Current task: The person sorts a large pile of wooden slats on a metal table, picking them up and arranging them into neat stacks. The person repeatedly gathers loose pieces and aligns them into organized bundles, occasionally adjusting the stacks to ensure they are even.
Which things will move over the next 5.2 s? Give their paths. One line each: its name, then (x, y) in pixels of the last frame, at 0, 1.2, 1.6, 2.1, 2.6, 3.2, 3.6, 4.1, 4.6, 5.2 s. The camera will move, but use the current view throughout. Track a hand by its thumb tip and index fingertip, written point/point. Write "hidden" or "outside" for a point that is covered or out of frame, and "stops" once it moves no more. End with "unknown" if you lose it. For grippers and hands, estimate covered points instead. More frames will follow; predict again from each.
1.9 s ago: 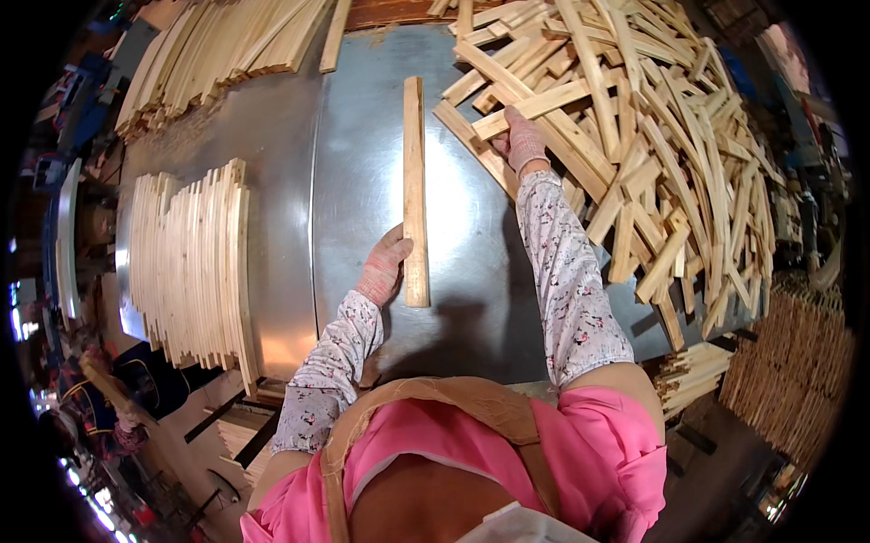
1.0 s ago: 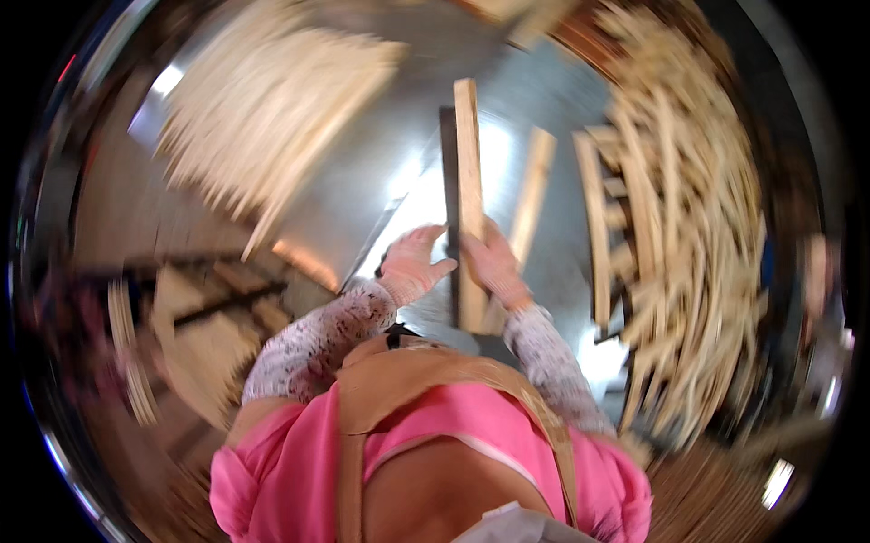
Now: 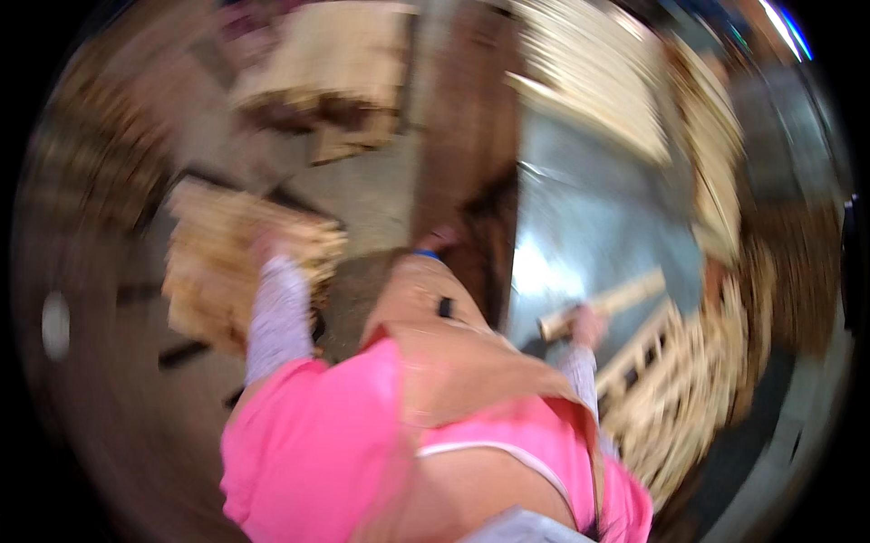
wooden slat: (602, 304) (609, 299) (600, 290) (615, 233) stops
wooden slat: (635, 350) (600, 305) (595, 322) (596, 324) (603, 315) hidden hidden hidden hidden hidden
wooden slat: hidden hidden (630, 443) (631, 383) (613, 328) hidden hidden hidden hidden hidden
bundle of wooden slats: hidden hidden hidden hidden hidden (611, 334) (613, 341) (619, 333) (624, 315) (599, 284)
wooden slat: hidden hidden hidden hidden hidden hidden (656, 376) (572, 397) hidden hidden
left hand: (275, 228)/(267, 226) (573, 315)/(579, 299) (573, 290)/(562, 276) (558, 361)/(582, 342) (559, 323)/(578, 297) (601, 328)/(588, 349) (609, 331)/(599, 358) (619, 325)/(612, 351) (608, 314)/(591, 332) (544, 305)/(562, 265)
right hand: (578, 303)/(587, 308) (616, 395)/(622, 418) (577, 437)/(589, 453) (599, 391)/(598, 389) (550, 334)/(555, 333) (583, 376)/(589, 375) (620, 406)/(640, 408) (599, 369)/(601, 359) (661, 363)/(673, 362) (562, 317)/(564, 315)

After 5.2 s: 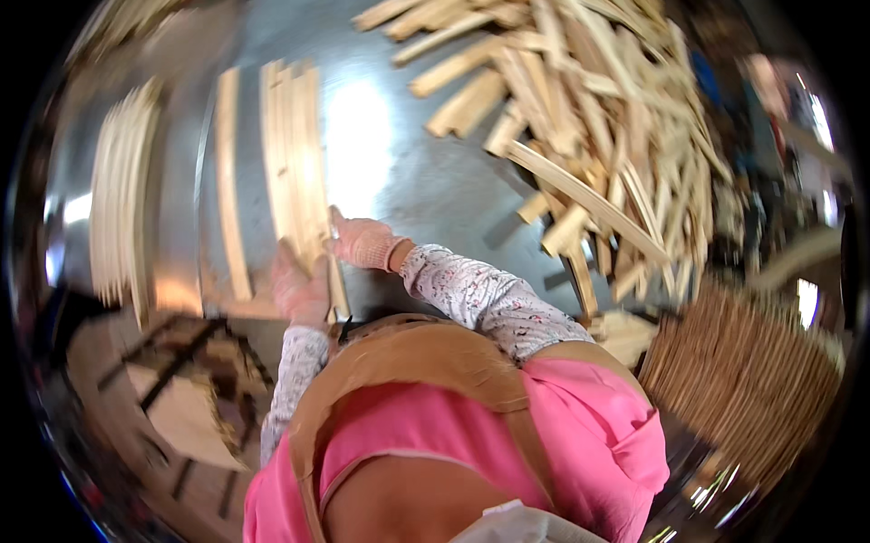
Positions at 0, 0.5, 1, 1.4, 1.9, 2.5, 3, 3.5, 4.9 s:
bundle of wooden slats: (296, 176) (299, 170) (294, 182) (294, 182) (294, 182) (307, 193) (298, 195) stops
wooden slat: hidden hidden hidden (619, 129) (405, 186) hidden hidden hidden hidden
wooden slat: hidden hidden hidden (584, 205) (460, 154) hidden hidden hidden hidden
wooden slat: hidden hidden hidden hidden (432, 240) (392, 215) hidden hidden hidden
left hand: (324, 260)/(278, 241) (351, 232)/(318, 192) (372, 251)/(348, 214) (445, 226)/(425, 191) (415, 174)/(397, 157) (276, 210)/(267, 200) (270, 207)/(272, 203) (357, 178)/(328, 160) (396, 246)/(362, 227)
right hand: (333, 245)/(339, 218) (591, 214)/(604, 189) (618, 198)/(640, 173) (611, 187)/(630, 151) (459, 78)/(444, 89) (400, 219)/(409, 186) (332, 194)/(348, 177) (606, 170)/(633, 158) (426, 272)/(430, 268)

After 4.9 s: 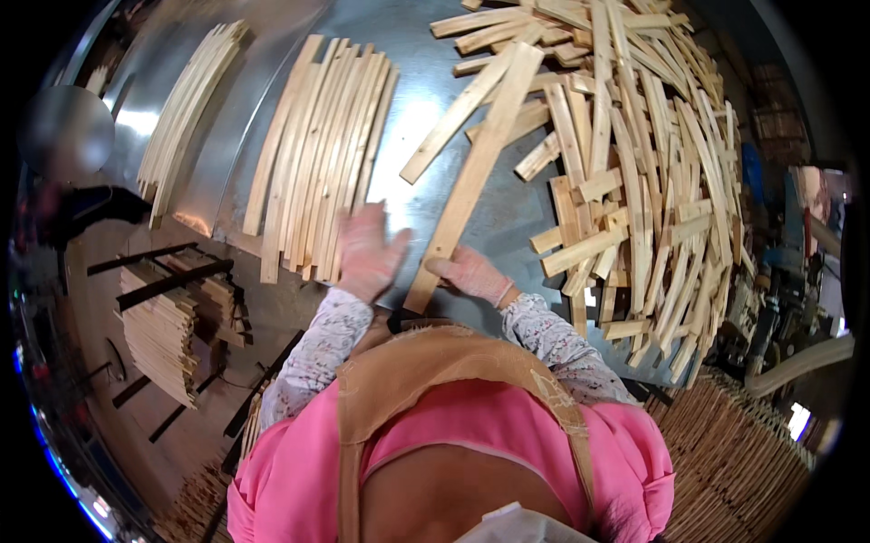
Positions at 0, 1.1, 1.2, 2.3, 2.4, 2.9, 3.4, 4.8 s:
wooden slat: (277, 133) (258, 143) (251, 156) (264, 122) (272, 115) (239, 143) (251, 150) (222, 185)
bundle of wooden slats: (333, 159) (333, 159) (333, 159) (333, 159) (333, 159) (333, 159) (333, 159) (359, 148)
wooden slat: (476, 170) (380, 180) (380, 180) hidden hidden hidden hidden hidden
wooden slat: (459, 111) (421, 140) (393, 166) hidden hidden hidden hidden hidden
wooden slat: hidden (280, 131) (278, 132) (280, 114) (276, 117) (253, 131) (255, 140) (240, 146)
wooden slat: hidden (579, 223) (579, 223) (614, 229) (613, 234) (439, 203) hidden hidden
wooden slat: hidden hidden hidden hidden hidden hidden (631, 187) (335, 160)
left hand: (408, 232)/(384, 207) (262, 210)/(257, 187) (271, 214)/(264, 194) (260, 177)/(252, 151) (265, 175)/(258, 147) (233, 209)/(231, 179) (269, 201)/(246, 174) (304, 118)/(335, 114)
right hand: (428, 267)/(433, 268) (407, 156)/(436, 147) (395, 174)/(426, 159) (596, 221)/(600, 226) (622, 225)/(624, 235) (425, 183)/(437, 182) (630, 258)/(654, 245) (359, 245)/(379, 223)

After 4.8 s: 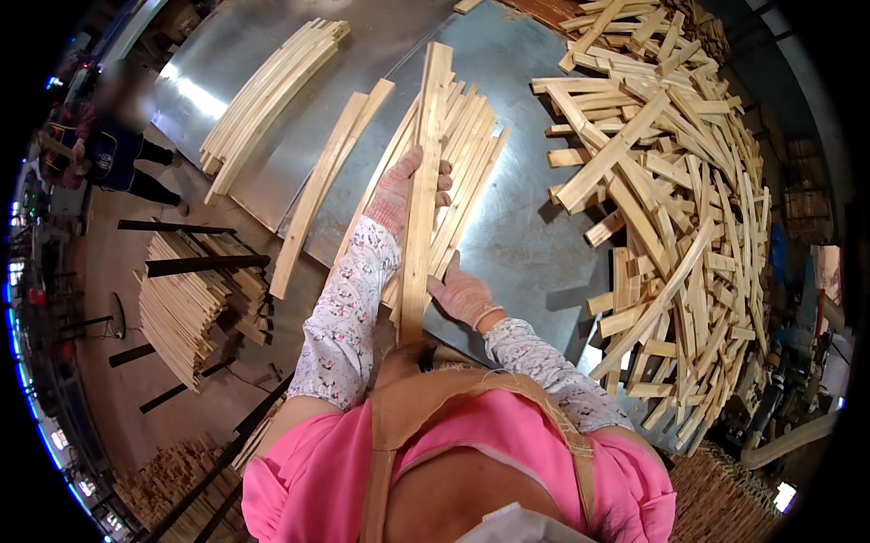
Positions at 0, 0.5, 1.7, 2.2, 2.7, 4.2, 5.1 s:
wooden slat: (313, 187) (333, 140) (353, 185) hidden hidden hidden hidden
wooden slat: hidden hidden (536, 142) (517, 155) (462, 156) hidden hidden
wooden slat: (614, 149) (613, 141) (671, 186) (659, 225) (531, 218) hidden hidden
small bunch of wooden slats: hidden hidden hidden hidden hidden (503, 223) (461, 209)
left hand: (416, 144)/(441, 146) (310, 169)/(304, 160) (574, 183)/(575, 155) (535, 167)/(527, 169) (469, 194)/(455, 176) (514, 218)/(500, 189) (465, 202)/(473, 195)
right hand: (432, 277)/(451, 259) (552, 206)/(558, 206) (623, 205)/(628, 179) (624, 242)/(618, 218) (537, 167)/(546, 158) (500, 193)/(511, 186) (476, 207)/(491, 208)

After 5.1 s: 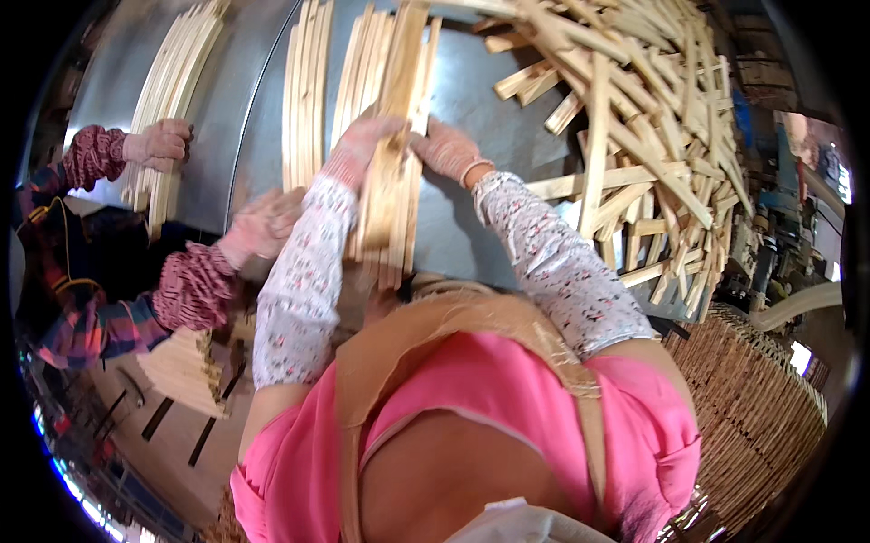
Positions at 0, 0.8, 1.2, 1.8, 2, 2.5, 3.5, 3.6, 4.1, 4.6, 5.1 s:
small bunch of wooden slats: (394, 136) (389, 123) (377, 164) (370, 172) (302, 179) (166, 368) hidden hidden hidden hidden hidden
wooden slat: hidden (532, 14) (447, 140) (444, 142) (428, 141) (383, 108) (290, 166) (291, 151) (418, 60) (420, 99) hidden
wooden slat: hidden hidden hidden hidden hidden hidden outside outside (449, 39) (432, 75) hidden
left hand: (395, 128)/(402, 118) (407, 188)/(393, 147) (401, 188)/(379, 166) (393, 196)/(367, 187) (345, 219)/(315, 220) (185, 357)/(183, 372) (248, 224)/(251, 207) (297, 186)/(300, 170) (424, 81)/(434, 82) (398, 101)/(431, 122) (340, 151)/(299, 127)
right hand: (410, 128)/(427, 123) (520, 11)/(525, 14) (473, 210)/(488, 174) (452, 219)/(456, 179) (446, 194)/(457, 154) (388, 144)/(403, 106) (287, 204)/(290, 185) (376, 128)/(387, 111) (478, 134)/(489, 123) (460, 126)/(462, 116) (550, 79)/(552, 38)

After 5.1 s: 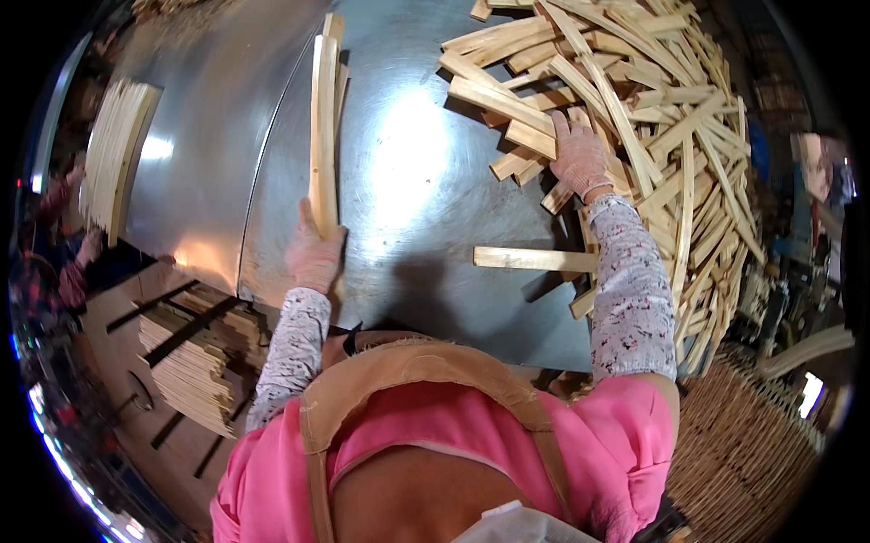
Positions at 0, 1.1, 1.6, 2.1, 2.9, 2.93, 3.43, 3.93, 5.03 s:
bundle of wooden slats: (326, 136) (222, 170) (227, 174) (230, 170) (205, 209) (205, 207) (172, 165) (164, 152) (162, 178)
pair of wooden slats: (523, 115) (358, 187) (302, 202) hidden hidden hidden hidden hidden hidden
wooden slat: hidden (377, 134) (377, 134) (377, 134) (249, 202) (247, 197) hidden hidden hidden
wooden slat: hidden hidden hidden hidden hidden hidden hidden (607, 102) (283, 198)
left hand: (347, 229)/(309, 200) (262, 231)/(236, 206) (272, 227)/(243, 203) (277, 240)/(242, 208) (223, 219)/(234, 210) (223, 219)/(233, 210) (216, 227)/(189, 210) (175, 216)/(152, 195) (250, 163)/(269, 170)
right hand: (556, 156)/(561, 112) (340, 159)/(343, 155) (301, 132)/(301, 143) (331, 124)/(353, 101) (244, 182)/(264, 169) (245, 186)/(267, 171) (221, 215)/(216, 205) (567, 117)/(553, 126) (471, 231)/(519, 208)

